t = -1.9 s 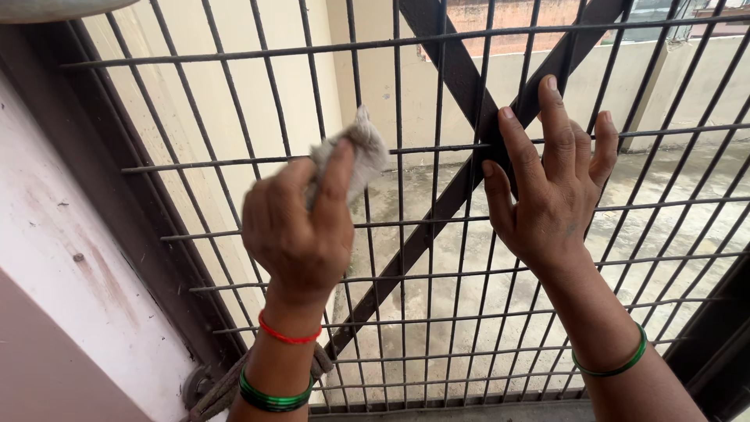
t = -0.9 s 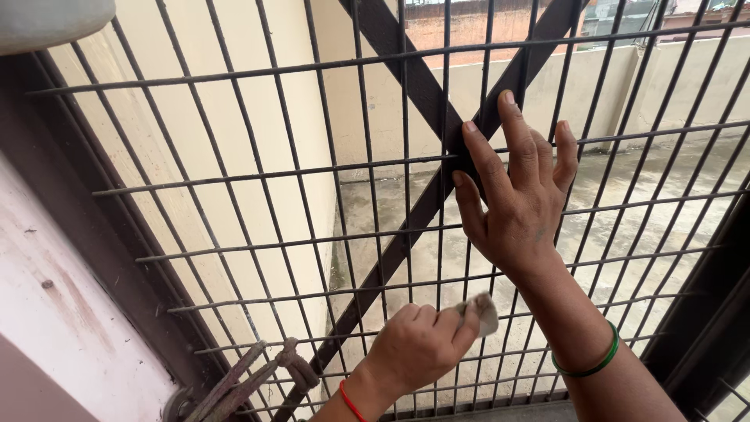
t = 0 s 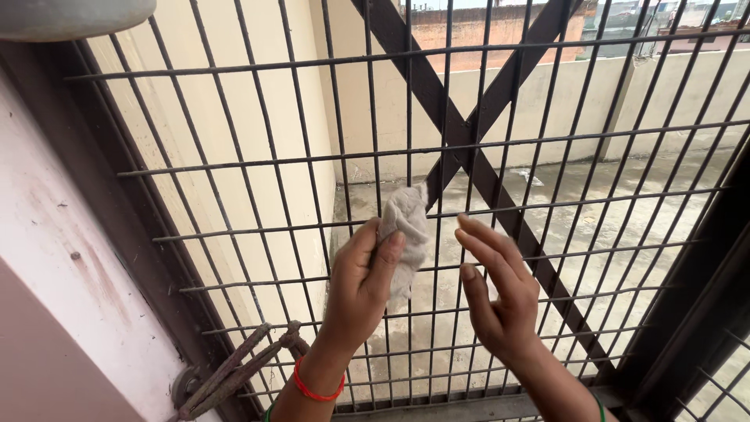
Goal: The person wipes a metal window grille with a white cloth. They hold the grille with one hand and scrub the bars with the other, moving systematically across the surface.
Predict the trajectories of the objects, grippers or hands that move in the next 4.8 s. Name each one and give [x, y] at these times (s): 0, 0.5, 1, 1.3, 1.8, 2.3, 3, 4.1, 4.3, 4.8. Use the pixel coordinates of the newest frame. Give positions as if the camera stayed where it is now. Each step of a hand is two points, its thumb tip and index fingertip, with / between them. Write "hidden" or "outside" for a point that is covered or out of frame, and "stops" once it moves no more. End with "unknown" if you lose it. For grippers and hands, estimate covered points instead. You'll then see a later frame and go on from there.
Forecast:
white cloth: [403, 234] [433, 280] [413, 327] [435, 358] [286, 124] [352, 278] [391, 192] [366, 180] [371, 228] [356, 125]
left hand: [401, 247]/[416, 239] [438, 315]/[411, 274] [383, 289]/[402, 303] [434, 340]/[440, 323] [347, 162]/[332, 118] [363, 299]/[366, 274] [417, 191]/[399, 200] [380, 186]/[345, 198] [377, 224]/[359, 241] [352, 123]/[334, 146]
right hand: [457, 256]/[452, 224] [438, 294]/[434, 289] [434, 307]/[435, 269] [451, 291]/[437, 292] [460, 189]/[489, 151] [466, 168]/[499, 123] [471, 180]/[512, 129] [504, 146]/[517, 118] [505, 143]/[517, 119] [508, 152]/[520, 130]

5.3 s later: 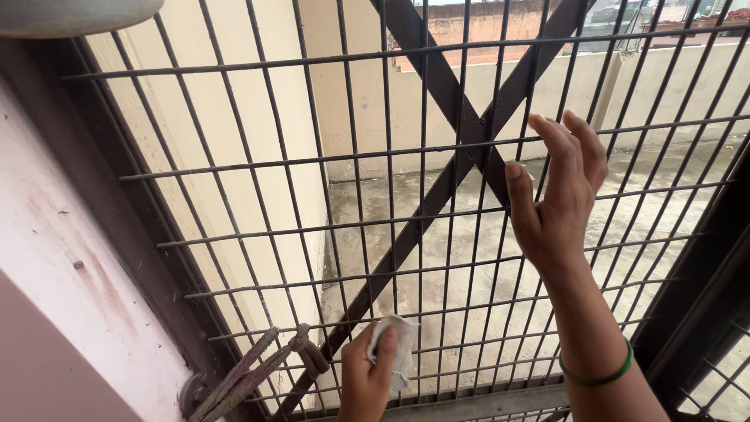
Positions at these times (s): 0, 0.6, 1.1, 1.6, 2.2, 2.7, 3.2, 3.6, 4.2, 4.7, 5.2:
white cloth: [396, 349] [436, 368] [555, 81] [409, 302] [414, 322] [438, 316] [362, 334] [428, 192] [395, 144] [487, 106] [395, 322]
left hand: [390, 329]/[398, 343] [418, 366]/[421, 353] [366, 195]/[351, 164] [369, 150]/[345, 130] [372, 148]/[349, 141] [369, 148]/[346, 144] [368, 149]/[345, 147] [369, 161]/[345, 150] [354, 177]/[325, 110] [362, 170]/[337, 140] [367, 208]/[338, 160]
right hand: [516, 171]/[538, 135] [461, 351]/[439, 341] [531, 123]/[535, 85] [422, 310]/[407, 285] [422, 326]/[406, 303] [442, 306]/[421, 293] [374, 345]/[357, 324] [402, 232]/[390, 206] [353, 208]/[342, 176] [447, 165]/[434, 127] [408, 329]/[388, 312]

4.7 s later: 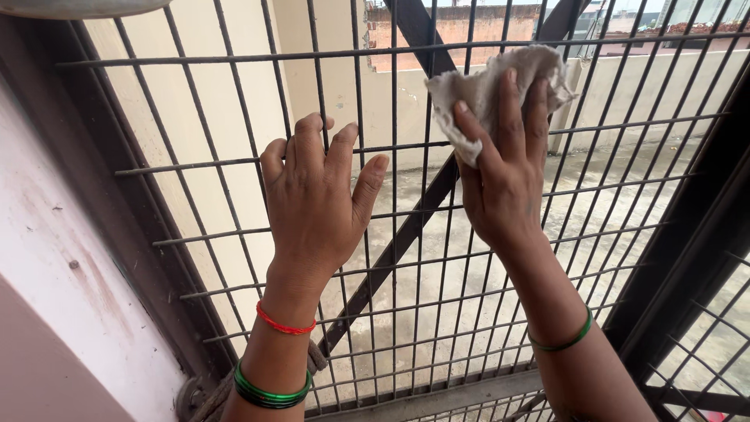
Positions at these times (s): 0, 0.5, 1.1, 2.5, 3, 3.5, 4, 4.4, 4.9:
white cloth: [495, 98] [401, 311] [426, 304] [534, 182] [542, 127] [581, 184] [472, 261] [398, 293] [436, 281]
left hand: [383, 160]/[351, 131] [398, 195]/[362, 149] [416, 344]/[423, 294] [391, 146]/[363, 140] stops
right hand: [454, 156]/[445, 119] [412, 317]/[396, 301] [420, 315]/[409, 291] [500, 204]/[514, 179] [520, 144]/[536, 102] [539, 209]/[550, 176] [467, 281]/[462, 254] [405, 308]/[401, 281] [436, 298]/[435, 266]

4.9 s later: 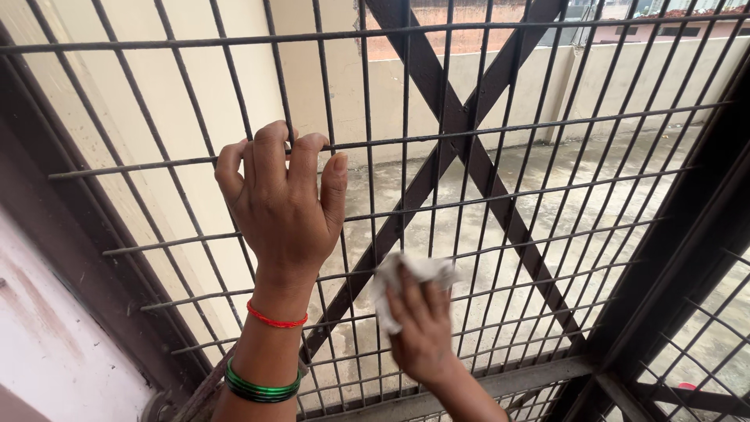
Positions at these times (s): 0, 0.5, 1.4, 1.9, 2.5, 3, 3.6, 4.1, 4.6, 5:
white cloth: [408, 287] [392, 242] [344, 296] [301, 270] [443, 141] [504, 113] [565, 185] [407, 351] [318, 129] [367, 324]
left hand: [342, 152]/[319, 145] [339, 155]/[316, 144] [372, 339]/[363, 288] [349, 316]/[323, 268] [402, 205]/[385, 157] [398, 188]/[375, 145] [403, 188]/[382, 146] [420, 351]/[401, 313] [319, 150]/[300, 98] [379, 341]/[370, 298]
right hand: [407, 305]/[407, 271] [381, 273]/[378, 237] [354, 331]/[331, 297] [325, 311]/[294, 281] [424, 199]/[408, 180] [479, 179]/[479, 150] [524, 221]/[524, 194] [412, 368]/[410, 337] [488, 261]/[493, 224] [496, 192]/[502, 163]

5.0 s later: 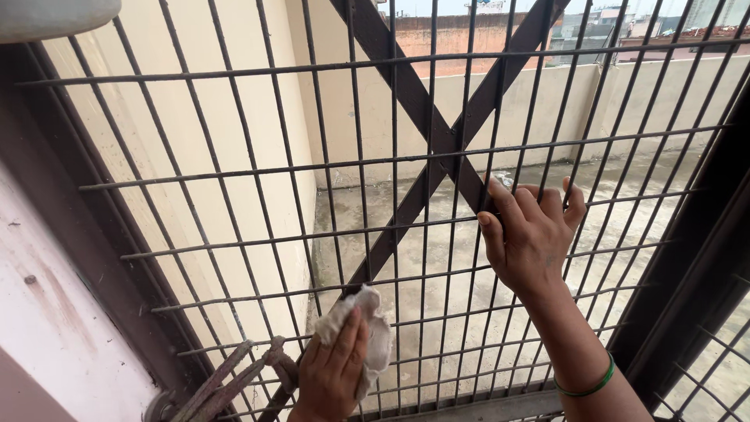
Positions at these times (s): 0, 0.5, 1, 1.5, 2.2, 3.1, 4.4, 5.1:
white cloth: [357, 334] [396, 251] [338, 112] [319, 165] [342, 115] [418, 332] [470, 277] [388, 283]
left hand: [368, 352]/[361, 308] [400, 259]/[396, 219] [362, 177]/[360, 144] [346, 224]/[337, 186] [377, 186]/[371, 143] [423, 348]/[423, 314] [473, 294]/[474, 260] [397, 316]/[402, 285]
right hand: [484, 208]/[492, 180] [492, 200]/[490, 189] [493, 202]/[491, 190] [495, 200]/[491, 190] [495, 201]/[489, 191] [494, 199]/[490, 189] [500, 202]/[493, 188] [499, 203]/[491, 191]

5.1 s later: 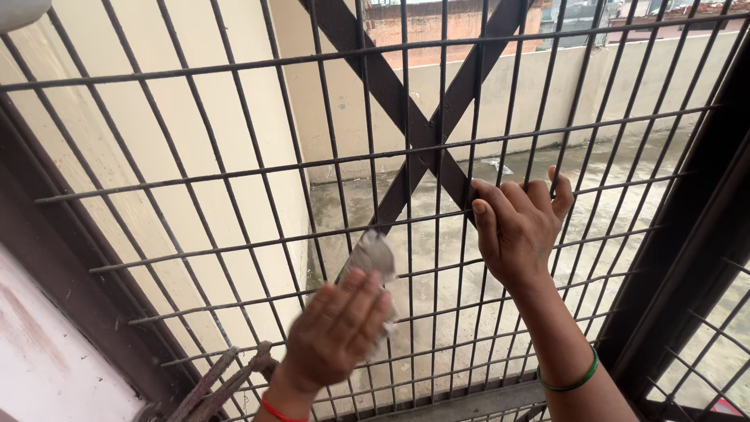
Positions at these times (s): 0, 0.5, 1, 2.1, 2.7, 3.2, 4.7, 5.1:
white cloth: [370, 279] [380, 317] [413, 380] [462, 164] [383, 149] [310, 320] [484, 177] [378, 294]
left hand: [381, 312]/[384, 281] [389, 330]/[390, 298] [408, 359]/[404, 351] [330, 160]/[311, 172] [286, 171]/[265, 109] [284, 158]/[274, 158] [286, 169]/[273, 163] [285, 168]/[271, 162]
right hand: [483, 193]/[476, 180] [478, 195]/[475, 180] [406, 403]/[394, 314] [458, 195]/[455, 149] [343, 196]/[336, 146] [307, 339]/[284, 315] [437, 215]/[440, 176] [363, 292]/[352, 269]

